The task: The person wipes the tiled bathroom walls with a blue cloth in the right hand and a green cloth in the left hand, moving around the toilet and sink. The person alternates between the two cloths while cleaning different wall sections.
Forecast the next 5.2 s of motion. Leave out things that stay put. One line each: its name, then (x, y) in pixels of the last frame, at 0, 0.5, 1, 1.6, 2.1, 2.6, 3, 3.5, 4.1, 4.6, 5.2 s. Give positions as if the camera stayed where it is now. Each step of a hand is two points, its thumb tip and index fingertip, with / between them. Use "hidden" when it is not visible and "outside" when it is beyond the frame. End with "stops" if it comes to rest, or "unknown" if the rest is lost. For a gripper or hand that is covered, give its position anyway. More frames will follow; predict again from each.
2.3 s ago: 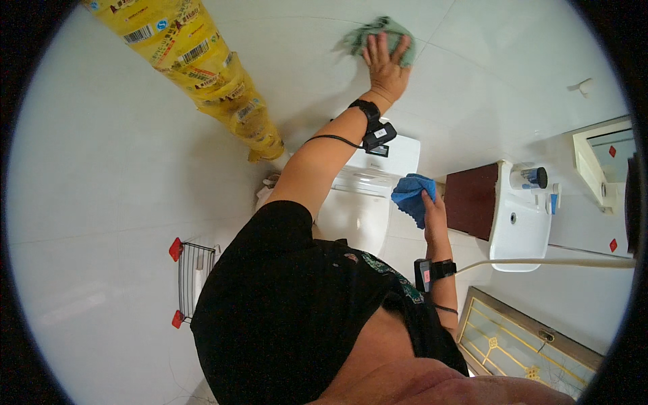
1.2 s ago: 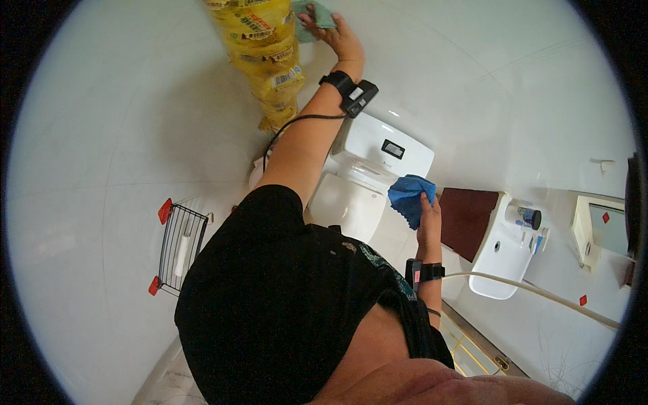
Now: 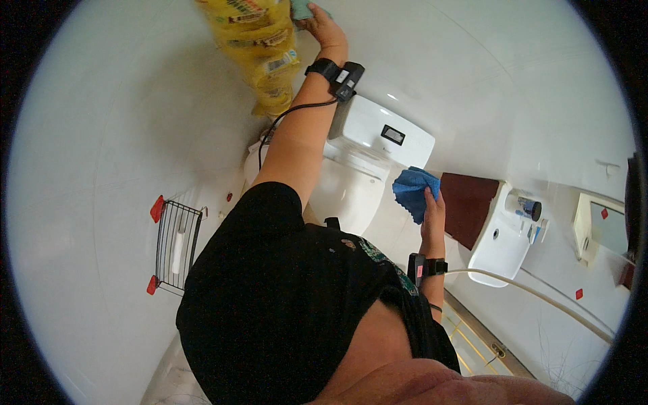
green cleaning cloth: (303, 10) (379, 64) (420, 52) (436, 59) (402, 88) (315, 40) (329, 62) (386, 93) (320, 60) (319, 76) (390, 94)
left hand: (314, 10)/(302, 6) (406, 77)/(387, 57) (435, 81)/(440, 59) (443, 86)/(452, 63) (401, 110)/(413, 91) (338, 35)/(313, 26) (336, 57)/(333, 62) (383, 83)/(392, 85) (316, 54)/(317, 57) (314, 67)/(321, 69) (388, 86)/(394, 85)
right hand: (427, 188)/(423, 180) (429, 195)/(426, 189) (430, 198)/(428, 193) (432, 196)/(429, 190) (431, 195)/(429, 189) (429, 191)/(426, 184) (428, 195)/(425, 190) (429, 195)/(426, 190) (426, 194)/(423, 188) (425, 196)/(420, 192) (426, 200)/(420, 194)

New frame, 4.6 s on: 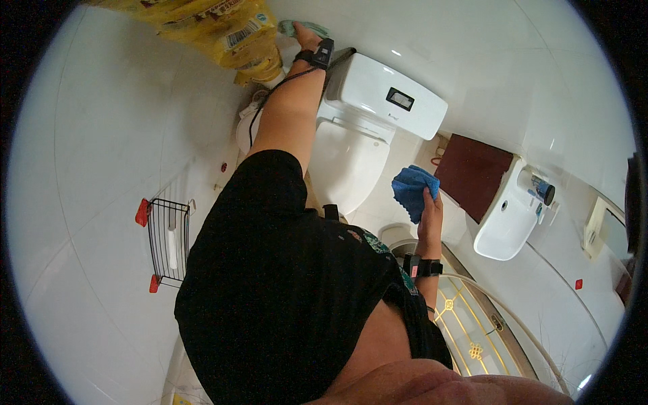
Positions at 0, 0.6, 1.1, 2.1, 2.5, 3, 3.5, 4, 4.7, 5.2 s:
green cleaning cloth: (302, 29) (390, 51) (386, 71) (279, 141) (277, 146) (272, 144) (276, 149) (275, 156) stops
blue cleaning cloth: (414, 189) (414, 191) (439, 177) hidden hidden outside hidden hidden hidden hidden
left hand: (294, 21)/(304, 20) (388, 41)/(396, 40) (361, 58)/(389, 55) (270, 136)/(283, 123) (270, 140)/(280, 129) (263, 137)/(276, 127) (266, 142)/(280, 134) (264, 148)/(277, 138) (265, 147)/(278, 138) (260, 149)/(273, 140)
right hand: (427, 187)/(422, 178) (428, 189)/(423, 179) (464, 189)/(456, 171) unknown

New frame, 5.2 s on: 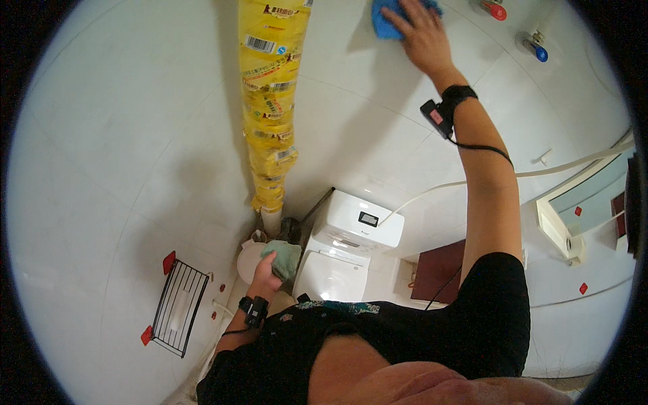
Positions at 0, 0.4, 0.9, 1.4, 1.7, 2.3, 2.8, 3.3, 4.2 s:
blue cleaning cloth: (400, 16) (378, 27) (374, 4) (331, 36) (323, 83) (409, 21) (381, 73) (440, 39) (469, 65)
right hand: (406, 34)/(384, 11) (374, 49)/(356, 26) (383, 14)/outside (334, 55)/(313, 39) (336, 93)/(316, 86) (407, 28)/outside (394, 89)/(374, 77) (442, 51)/(436, 26) (477, 61)/(477, 40)

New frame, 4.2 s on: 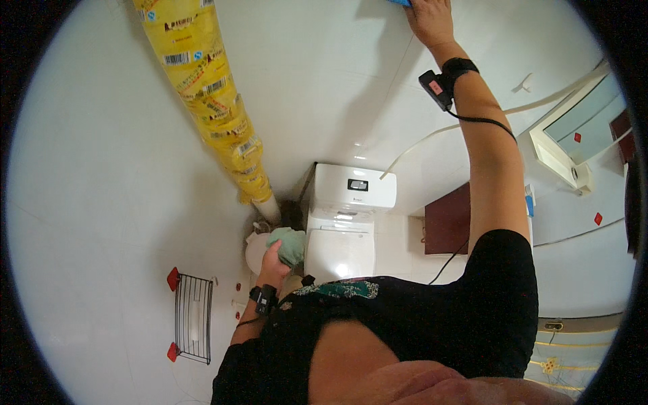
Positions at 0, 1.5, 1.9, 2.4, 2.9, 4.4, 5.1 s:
blue cleaning cloth: (401, 2) (348, 74) (347, 46) (329, 61) (320, 34) (279, 71) (259, 44)
left hand: (279, 239)/(287, 235) (279, 242)/(287, 236) (277, 243)/(285, 237) (279, 241)/(287, 236) (277, 245)/(284, 239) (271, 247)/(279, 241) (269, 248)/(276, 242)
right hand: outside (356, 89)/(332, 79) (363, 54)/(335, 44) (339, 76)/(316, 65) (332, 42)/(305, 31) (295, 82)/(273, 75) (268, 41)/(249, 25)

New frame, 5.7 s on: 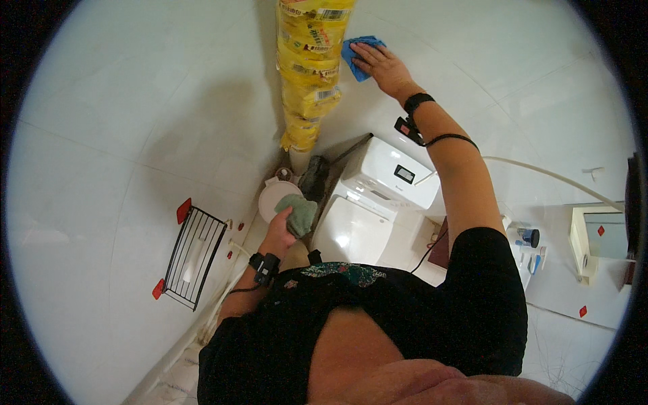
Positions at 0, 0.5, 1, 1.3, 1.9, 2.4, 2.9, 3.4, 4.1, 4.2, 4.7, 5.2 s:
blue cleaning cloth: (361, 55) (441, 27) (408, 83) (453, 69) (451, 99) (472, 94) (451, 103) (448, 107) (434, 114) (431, 115) (465, 65) (412, 104)
right hand: (372, 68)/(354, 57) (449, 34)/(439, 9) (420, 101)/(401, 85) (461, 85)/(445, 65) (452, 114)/(439, 94) (481, 103)/(476, 82) (452, 118)/(440, 100) (457, 122)/(444, 106) (440, 130)/(426, 114) (436, 132)/(423, 116) (459, 76)/(450, 52) (415, 118)/(401, 106)

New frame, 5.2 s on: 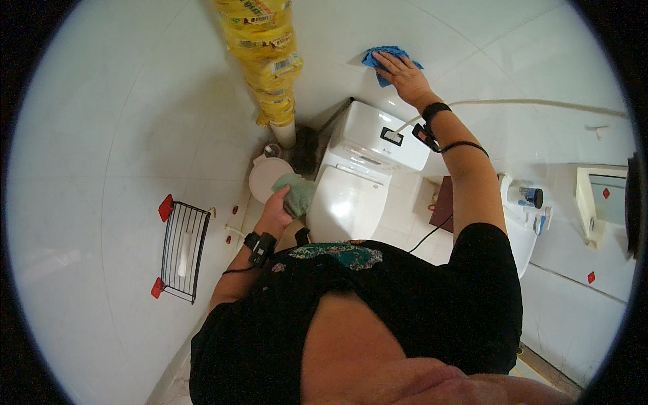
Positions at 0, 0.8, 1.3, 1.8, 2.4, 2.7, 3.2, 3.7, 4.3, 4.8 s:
blue cleaning cloth: (388, 62) (364, 34) outside (321, 19) (319, 49) (317, 43) (363, 73) (332, 43) (393, 85) (392, 95)
right hand: (394, 76)/(377, 65) (372, 50)/(349, 36) outside (328, 34)/(307, 21) (322, 60)/(311, 49) (322, 57)/(307, 48) (367, 83)/(355, 70) (344, 57)/(327, 47) (396, 96)/(385, 83) (399, 105)/(387, 91)

